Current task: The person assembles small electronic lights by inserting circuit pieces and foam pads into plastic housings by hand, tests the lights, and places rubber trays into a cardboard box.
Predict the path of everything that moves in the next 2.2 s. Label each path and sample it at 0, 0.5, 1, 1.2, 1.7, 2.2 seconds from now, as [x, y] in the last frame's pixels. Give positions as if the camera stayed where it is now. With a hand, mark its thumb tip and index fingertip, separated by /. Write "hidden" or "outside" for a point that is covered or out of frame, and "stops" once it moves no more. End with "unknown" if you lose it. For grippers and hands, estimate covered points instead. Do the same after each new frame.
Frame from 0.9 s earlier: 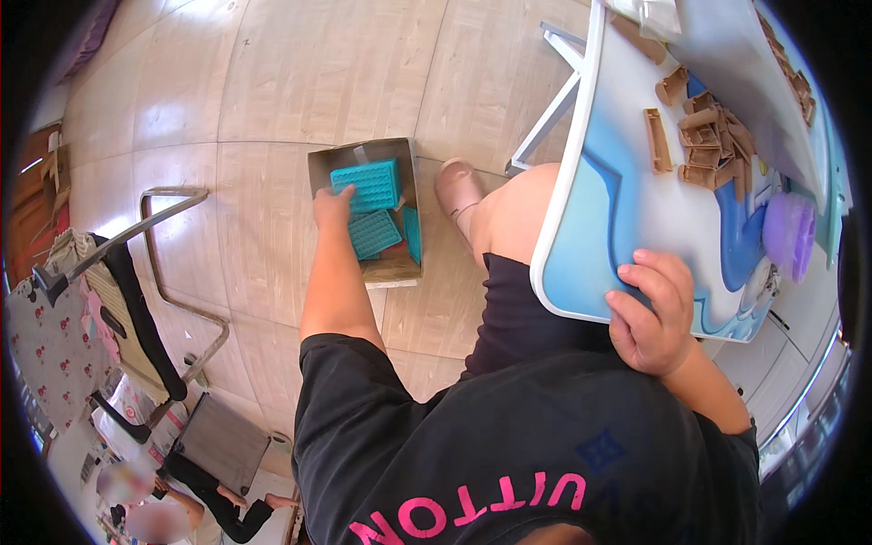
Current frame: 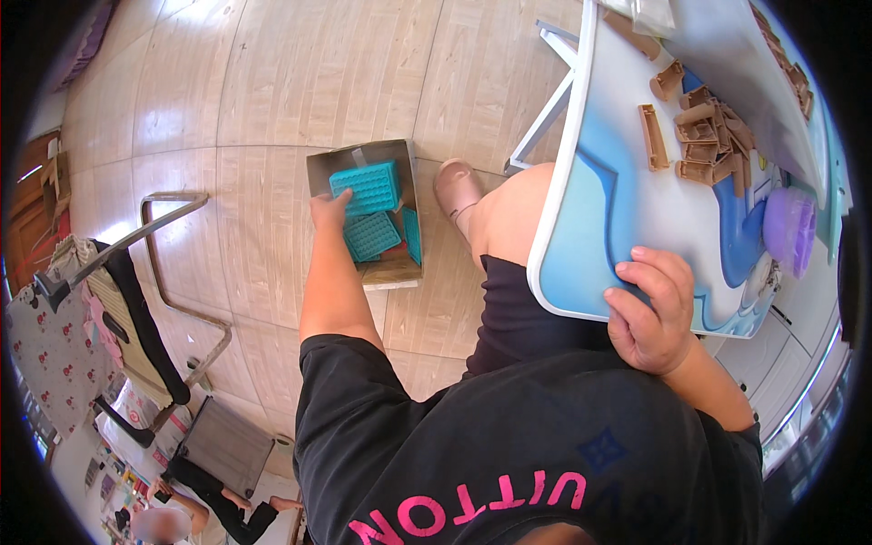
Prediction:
left hand: [348, 191]/[327, 198] [355, 192]/[339, 202] [356, 193]/[340, 203] [344, 194]/[336, 202] [350, 192]/[339, 197] [326, 197]/[322, 184]

